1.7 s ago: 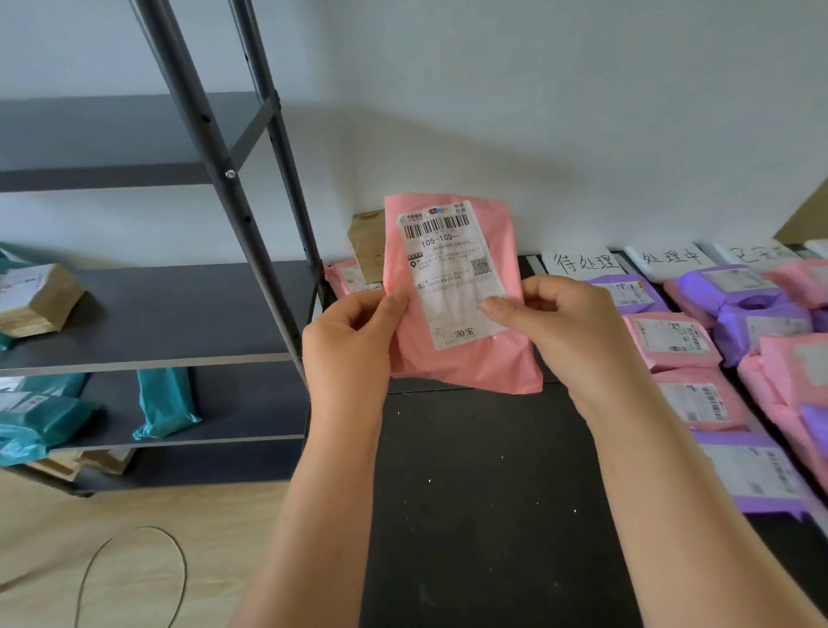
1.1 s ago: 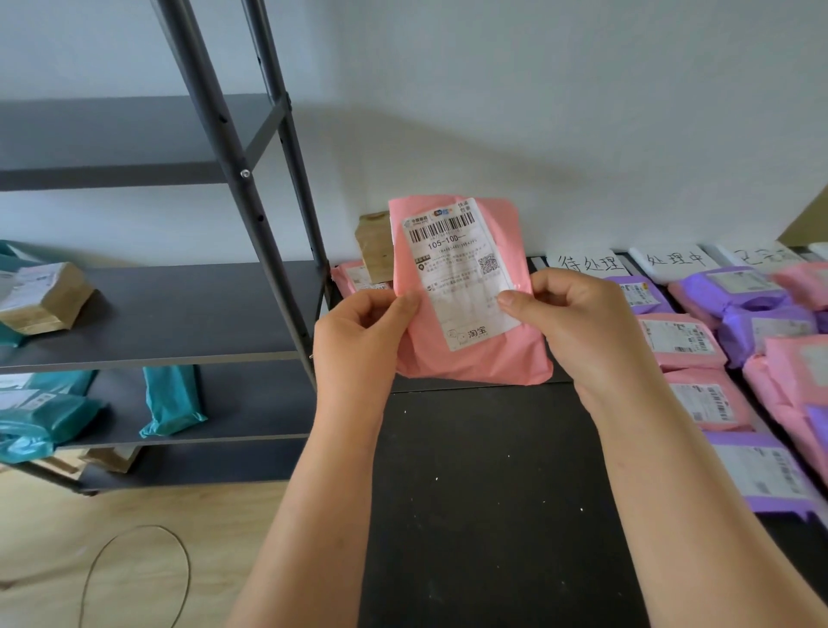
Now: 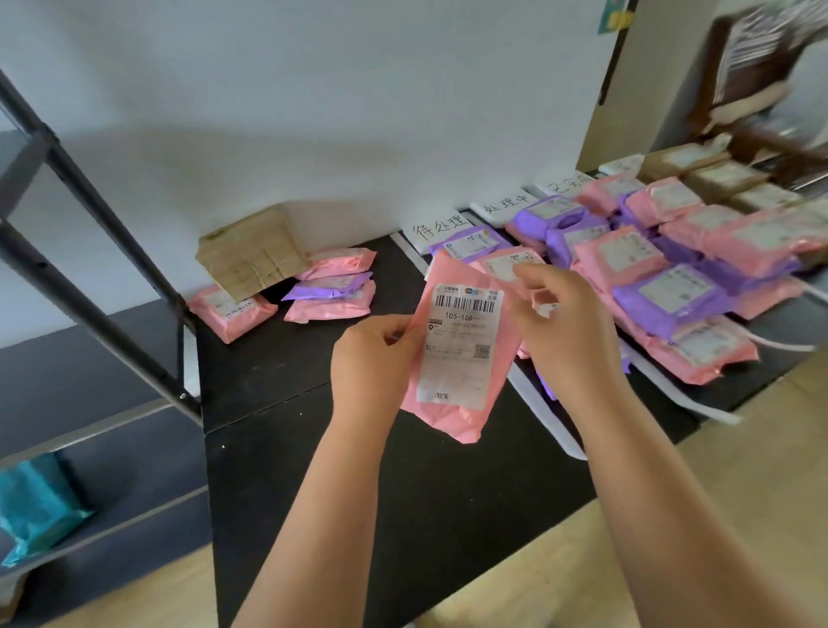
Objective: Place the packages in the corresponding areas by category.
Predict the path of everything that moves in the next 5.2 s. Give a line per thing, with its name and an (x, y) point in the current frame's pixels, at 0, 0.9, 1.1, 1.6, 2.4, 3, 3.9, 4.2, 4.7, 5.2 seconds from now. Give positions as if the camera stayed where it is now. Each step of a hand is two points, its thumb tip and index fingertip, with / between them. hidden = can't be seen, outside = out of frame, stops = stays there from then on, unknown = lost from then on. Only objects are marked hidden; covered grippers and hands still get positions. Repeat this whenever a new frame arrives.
pink mailer package: (461, 347) (626, 356) (602, 325) (562, 313) (541, 312) (555, 303) stops
left hand: (417, 315)/(423, 313) (602, 328)/(581, 313) (565, 324)/(545, 314) (538, 316)/(527, 314) (536, 311)/(530, 310) (482, 298)/(458, 286) (325, 325)/(318, 313) (321, 319)/(320, 310) (321, 317)/(319, 309) (316, 306)/(315, 298)
right hand: (515, 293)/(513, 265) (702, 326)/(703, 331) (681, 301)/(678, 306) (620, 282)/(613, 283) (583, 291)/(581, 283) (532, 271)/(523, 261) (375, 303)/(372, 293) (366, 287)/(361, 284) (357, 288)/(352, 290) (363, 260)/(353, 259)

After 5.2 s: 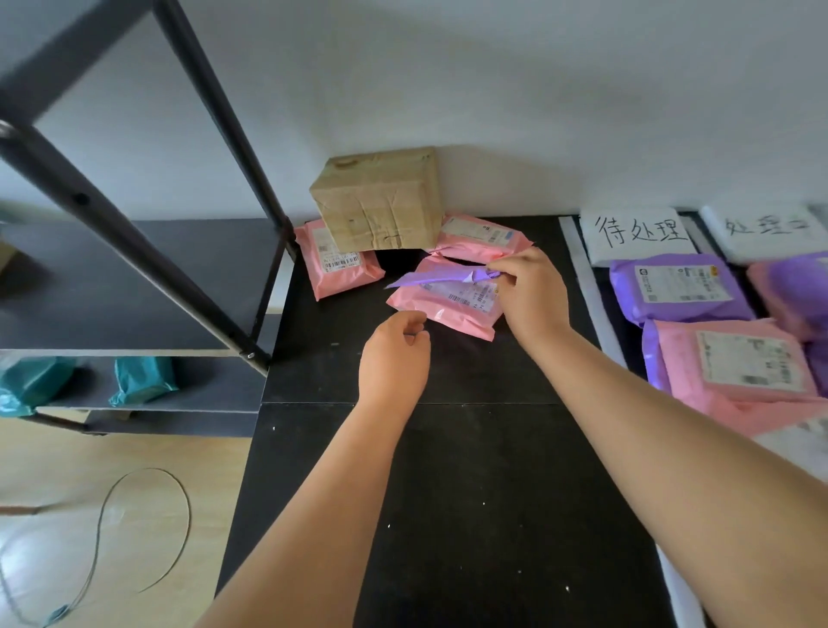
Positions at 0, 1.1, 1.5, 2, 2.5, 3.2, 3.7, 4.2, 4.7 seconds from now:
purple mailer package: (446, 276) (438, 401) (490, 438) (499, 430) (515, 426) (533, 418) (531, 450) (532, 498) (525, 497)
left hand: (416, 331)/(419, 313) (361, 403)/(348, 360) (438, 429)/(386, 340) (463, 418)/(430, 374) (466, 400)/(419, 352) (430, 411)/(429, 417) (390, 423)/(420, 443) (311, 478)/(367, 592) (362, 496)/(407, 546)
right hand: (507, 272)/(494, 264) (501, 392)/(474, 363) (610, 424)/(573, 378) (669, 421)/(692, 372) (620, 461)/(626, 472) (663, 446)/(651, 458) (708, 483)/(694, 505) (787, 595)/(781, 620) outside

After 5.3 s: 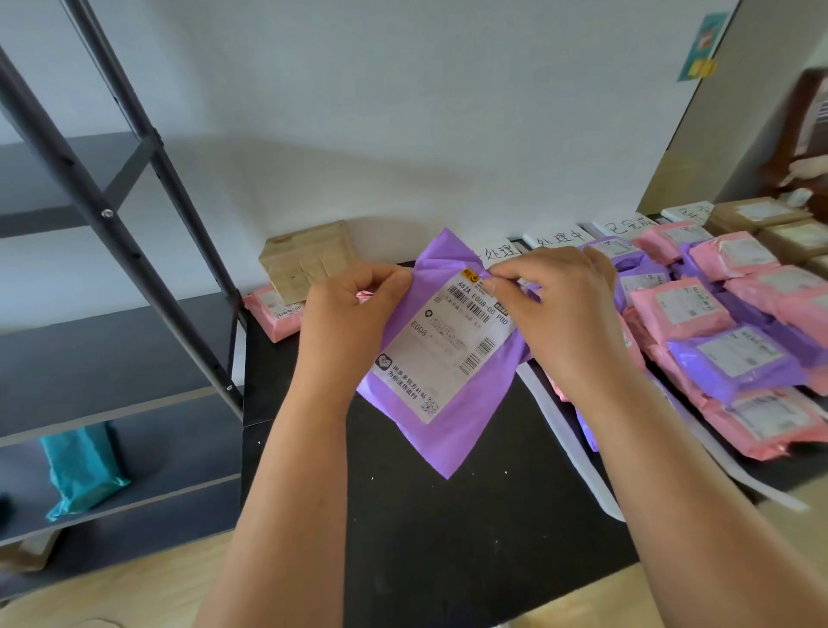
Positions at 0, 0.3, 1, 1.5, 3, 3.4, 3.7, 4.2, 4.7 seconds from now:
purple mailer package: (444, 350) (481, 343) (656, 395) (682, 446) (617, 405) (630, 400) stops
left hand: (404, 273)/(417, 271) (415, 298)/(410, 280) (605, 386)/(604, 394) (644, 453)/(645, 461) (609, 421)/(597, 399) (607, 401)/(593, 381) (577, 393)/(558, 371) (424, 381)/(410, 358) (384, 373)/(374, 357)
right hand: (482, 276)/(486, 283) (555, 301)/(546, 308) (744, 380)/(732, 384) (745, 424)/(744, 432) (653, 405)/(643, 381) (648, 388)/(641, 372) (618, 376)/(613, 366) (471, 366)/(469, 346) (416, 338)/(419, 328)

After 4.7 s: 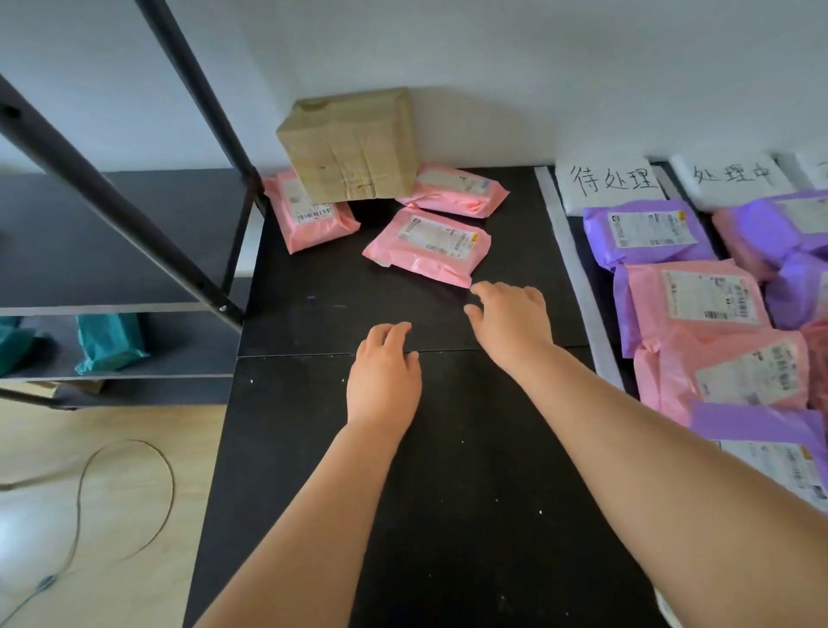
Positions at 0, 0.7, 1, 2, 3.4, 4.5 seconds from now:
pink mailer package: (428, 245) (428, 246) (441, 261) (410, 366) (416, 321) (436, 399)
left hand: (410, 348)/(403, 318) (409, 319)/(404, 299) (402, 310)/(397, 292) (346, 300)/(357, 295) (221, 188)/(288, 209) (154, 282)/(273, 248)
right hand: (467, 303)/(476, 285) (463, 271)/(460, 271) (479, 275)/(476, 266) (484, 332)/(486, 334) (512, 313)/(504, 341) (704, 213)/(638, 311)

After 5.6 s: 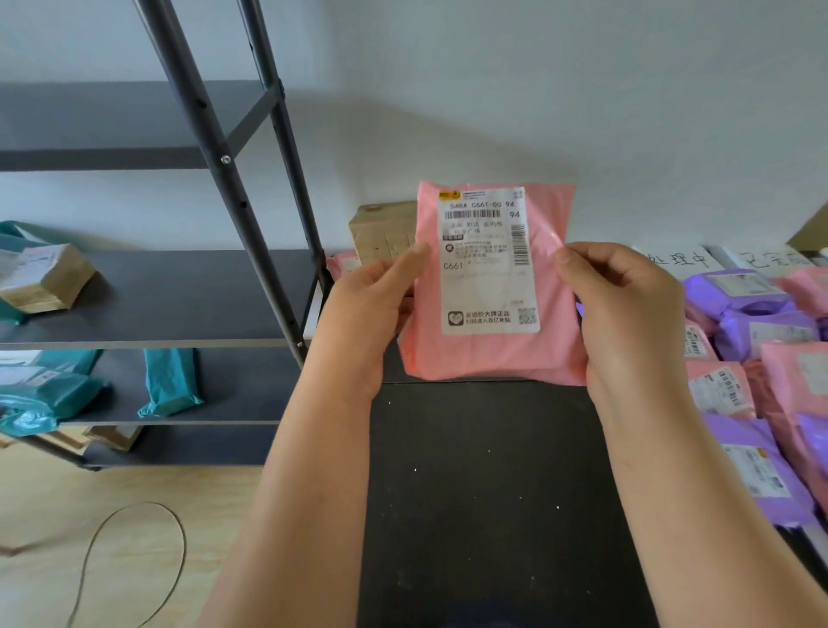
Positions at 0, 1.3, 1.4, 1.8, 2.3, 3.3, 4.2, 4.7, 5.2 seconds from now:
pink mailer package: (492, 282) (509, 322) (533, 337) (658, 413) outside outside (760, 315) stops
left hand: (424, 248)/(436, 270) (463, 310)/(478, 314) (489, 321)/(506, 331) (648, 378)/(653, 395) outside outside (770, 320)/(761, 311) (764, 324)/(754, 310) (795, 326)/(777, 304)
right hand: (561, 248)/(561, 249) (601, 301)/(603, 279) (627, 316)/(622, 293) (778, 421)/(796, 395) outside outside outside outside/(819, 303) outside

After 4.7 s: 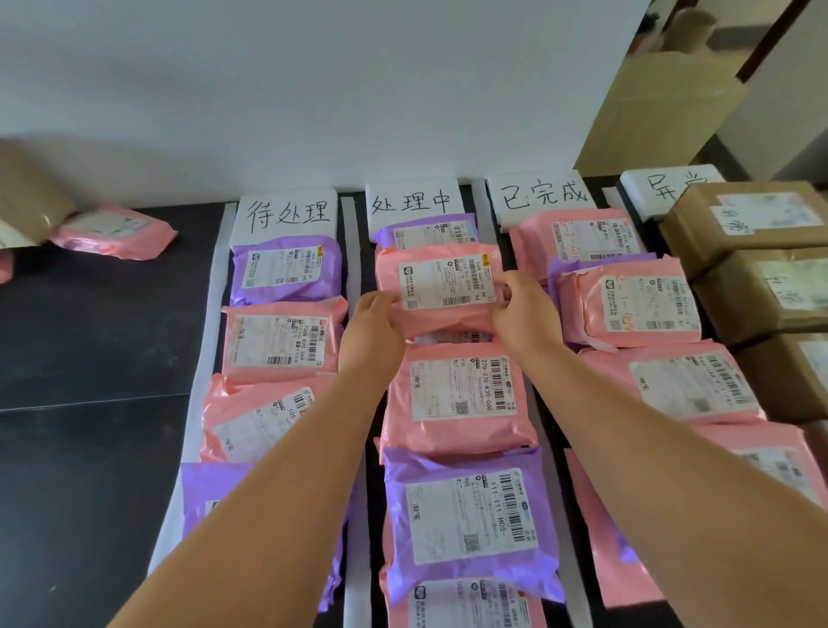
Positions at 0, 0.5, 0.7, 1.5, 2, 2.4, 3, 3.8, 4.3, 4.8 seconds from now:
pink mailer package: (114, 232) (114, 232) (114, 232) (114, 232) (114, 232) (114, 232) (114, 232) (123, 238) (84, 276) outside
left hand: (386, 319)/(395, 292) (385, 330)/(385, 292) (374, 353)/(376, 311) (72, 568)/(86, 496) outside outside outside (10, 298)/(30, 276) outside outside
right hand: (503, 305)/(491, 277) (505, 304)/(507, 277) (492, 332)/(494, 300) (175, 564)/(203, 492) outside outside (25, 310)/(47, 288) (115, 254)/(126, 240) (93, 264)/(101, 262) outside

